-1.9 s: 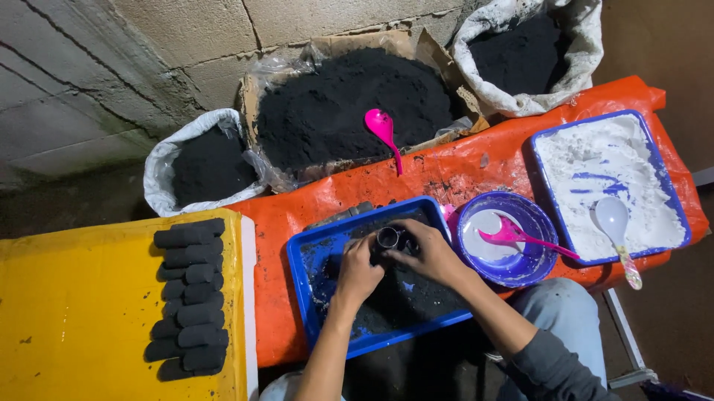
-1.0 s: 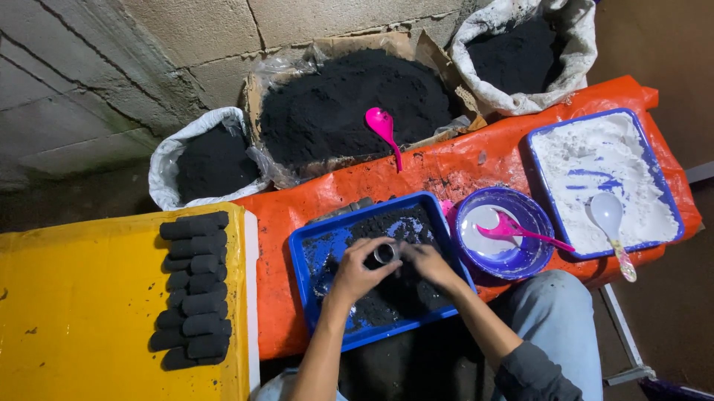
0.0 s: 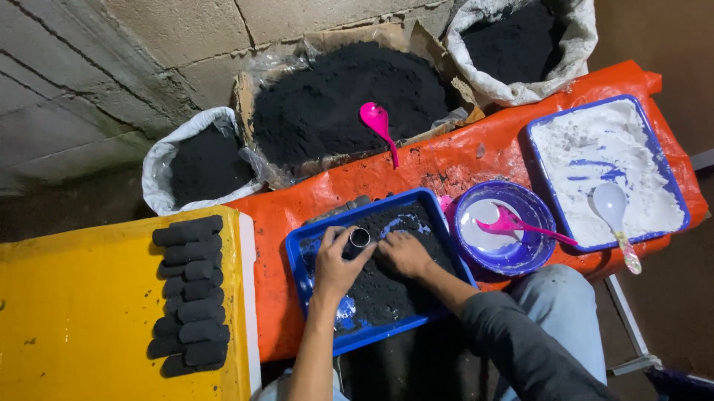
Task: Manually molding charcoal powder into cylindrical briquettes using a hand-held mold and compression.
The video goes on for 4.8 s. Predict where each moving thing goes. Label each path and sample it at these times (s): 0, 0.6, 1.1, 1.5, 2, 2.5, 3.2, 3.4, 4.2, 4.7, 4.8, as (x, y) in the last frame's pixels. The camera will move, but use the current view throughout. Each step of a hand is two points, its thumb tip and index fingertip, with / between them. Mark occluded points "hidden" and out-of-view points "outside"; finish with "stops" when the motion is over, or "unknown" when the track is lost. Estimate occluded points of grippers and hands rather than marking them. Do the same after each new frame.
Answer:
metal tube mold: (358, 239) (372, 246) (358, 238) (361, 237) (370, 241) (377, 233) (391, 238) (387, 244) (390, 239) stops
left hand: (375, 247)/(359, 231) (389, 256)/(377, 238) (374, 245)/(363, 230) (377, 246)/(366, 230) (386, 251)/(375, 234) (389, 240)/(379, 223) (396, 250)/(395, 228) (385, 256)/(390, 237) (395, 248)/(393, 227) stops
right hand: (382, 253)/(378, 245) (375, 273)/(374, 246) (361, 283)/(356, 243) (376, 273)/(371, 253) (400, 232)/(405, 227) (415, 206)/(405, 212) (419, 189)/(404, 209) (399, 198)/(386, 222) (393, 284)/(396, 237) (412, 228)/(410, 243) (418, 205)/(410, 230)

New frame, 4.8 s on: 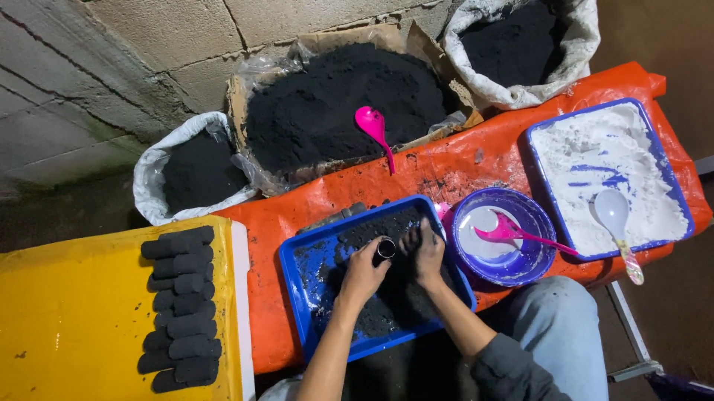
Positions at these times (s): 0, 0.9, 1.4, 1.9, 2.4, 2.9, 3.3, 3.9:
right hand: (414, 217)/(406, 242) (391, 296)/(399, 244) (403, 275)/(402, 270) (391, 216)/(379, 228) (394, 242)/(402, 244) (397, 258)/(400, 255) (385, 245)/(388, 236) (381, 248)/(387, 234)

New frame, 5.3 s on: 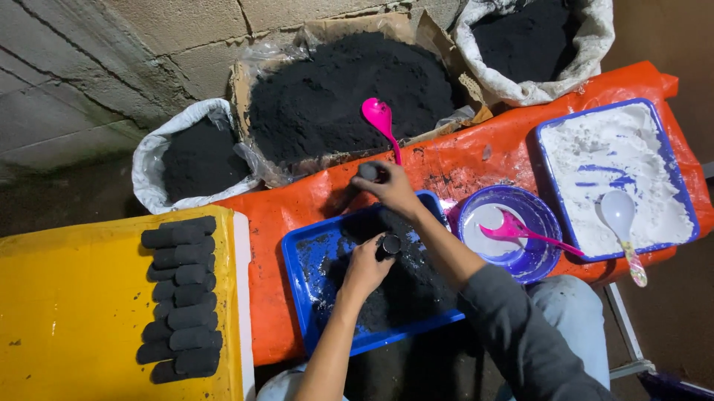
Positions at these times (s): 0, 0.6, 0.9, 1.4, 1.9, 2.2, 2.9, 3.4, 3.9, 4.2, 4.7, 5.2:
dark gray plunger rod: (364, 178) (411, 227) (401, 233) (396, 239) (399, 238) (397, 236) (397, 228) (397, 242) (401, 237) (403, 236) (384, 216) (386, 205)
left hand: (391, 255)/(395, 236) (397, 249)/(396, 239) (395, 253)/(393, 250) (398, 251)/(394, 252) (404, 243)/(400, 238) (412, 240)/(405, 241) (410, 240)/(403, 241) (410, 238)/(405, 239) (412, 235)/(403, 235) (409, 236)/(401, 237) (413, 222)/(405, 220) (389, 245)/(381, 240)
right hand: (354, 182)/(364, 165) (401, 223)/(400, 215) (381, 233)/(382, 226) (377, 242)/(380, 236) (380, 250)/(381, 236) (382, 249)/(382, 240) (380, 240)/(381, 233) (380, 239)/(382, 240) (380, 239)/(385, 241) (383, 237)/(386, 238) (382, 234)/(390, 235) (378, 224)/(386, 212)

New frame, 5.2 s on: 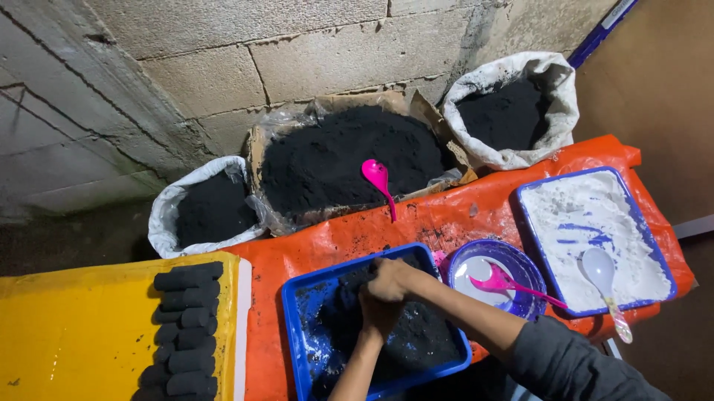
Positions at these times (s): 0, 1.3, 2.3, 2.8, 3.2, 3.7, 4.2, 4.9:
metal tube mold: hidden hidden hidden hidden (368, 321) (379, 331) (385, 339) (383, 339)
dark gray plunger rod: (373, 271) (364, 280) (379, 308) (378, 312) (410, 330) (420, 377) (418, 387) (415, 386)
left hand: (378, 307)/(370, 302) (388, 285)/(377, 272) (393, 313)/(387, 294) (386, 320)/(391, 302) (381, 324)/(373, 314) (380, 311)/(363, 313) (383, 315)/(384, 319) (381, 318)/(382, 318)
right hand: (365, 288)/(374, 276) (361, 297)/(373, 308) (376, 302)/(388, 303) (371, 307)/(388, 310) (430, 354)/(445, 346) (423, 398)/(424, 368) (414, 396)/(410, 377) (411, 395)/(408, 379)

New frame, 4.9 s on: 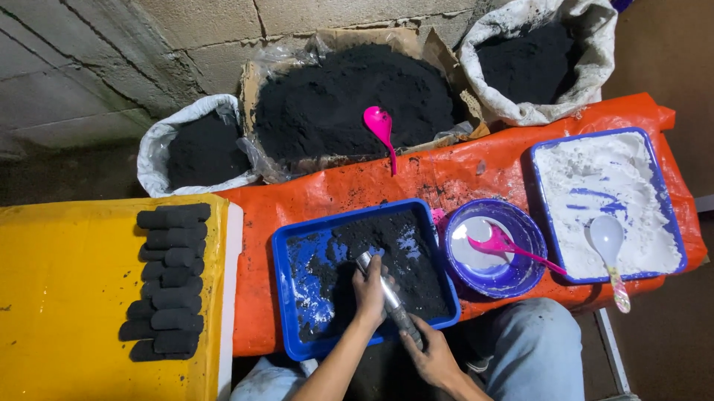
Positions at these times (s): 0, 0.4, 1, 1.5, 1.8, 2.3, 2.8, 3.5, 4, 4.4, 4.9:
metal tube mold: (377, 278) (389, 292) (352, 271) (352, 274) (361, 280) (355, 282) (344, 283) (352, 282) (357, 282) stops
dark gray plunger rod: (406, 324) (414, 322) (405, 319) (405, 322) (401, 321) (378, 313) (375, 310) (381, 312) (386, 315) stops
short cylindrical charcoal briquette: hidden (384, 234) (384, 234) (384, 234) (384, 234) (384, 234) (385, 234) (395, 236) (390, 232) (391, 235) (397, 242)
left hand: (377, 258)/(378, 260) (386, 270)/(388, 277) (340, 245)/(343, 247) (335, 250)/(323, 247) (337, 254)/(340, 251) (328, 257)/(348, 252) (316, 263)/(342, 264) (325, 262)/(343, 265) (333, 261)/(347, 264) stops
right hand: (401, 332)/(400, 318) (402, 321)/(400, 316) (412, 344)/(412, 338) (411, 344)/(413, 343) (401, 342)/(413, 290) (374, 331)/(383, 285) (381, 237)/(399, 228) (385, 247)/(396, 233) (394, 226)/(393, 220) (379, 243)/(381, 223) (373, 234)/(381, 232)

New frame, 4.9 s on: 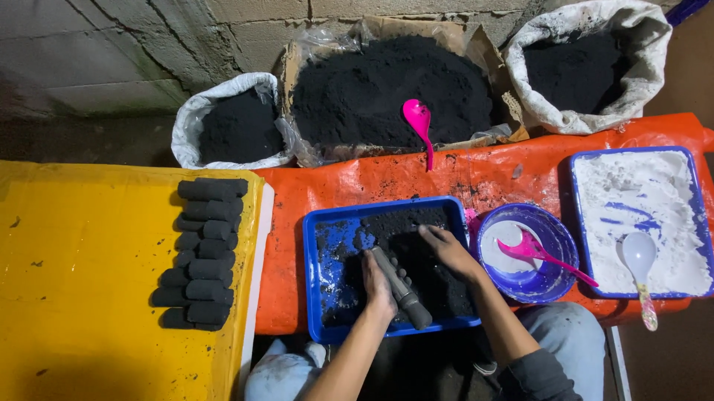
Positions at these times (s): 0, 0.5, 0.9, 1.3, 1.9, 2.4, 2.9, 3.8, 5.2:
metal tube mold: (389, 273) (391, 274) (391, 274) (393, 278) hidden hidden hidden (388, 256) (423, 260)
dark gray plunger rod: (414, 310) (415, 312) (417, 312) (420, 315) hidden hidden hidden (422, 284) (446, 286)
short cylindrical charcoal briquette: (431, 236) (421, 238) (418, 234) (406, 231) (243, 221) (177, 218) (182, 220) (187, 224) (187, 224)
left hand: (366, 250)/(379, 254) (368, 251)/(380, 254) (368, 253)/(381, 256) (369, 252)/(383, 258) (369, 252)/(372, 247) (349, 253)/(350, 248) (354, 251)/(353, 245) (362, 242)/(363, 239) (411, 244)/(417, 233)
right hand: (410, 226)/(414, 224) (404, 247)/(414, 229) (407, 244)/(414, 227) (396, 241)/(404, 223) (237, 235)/(245, 217) (172, 233)/(178, 212) (183, 234)/(185, 215) (418, 291)/(419, 269) (438, 292)/(440, 272)

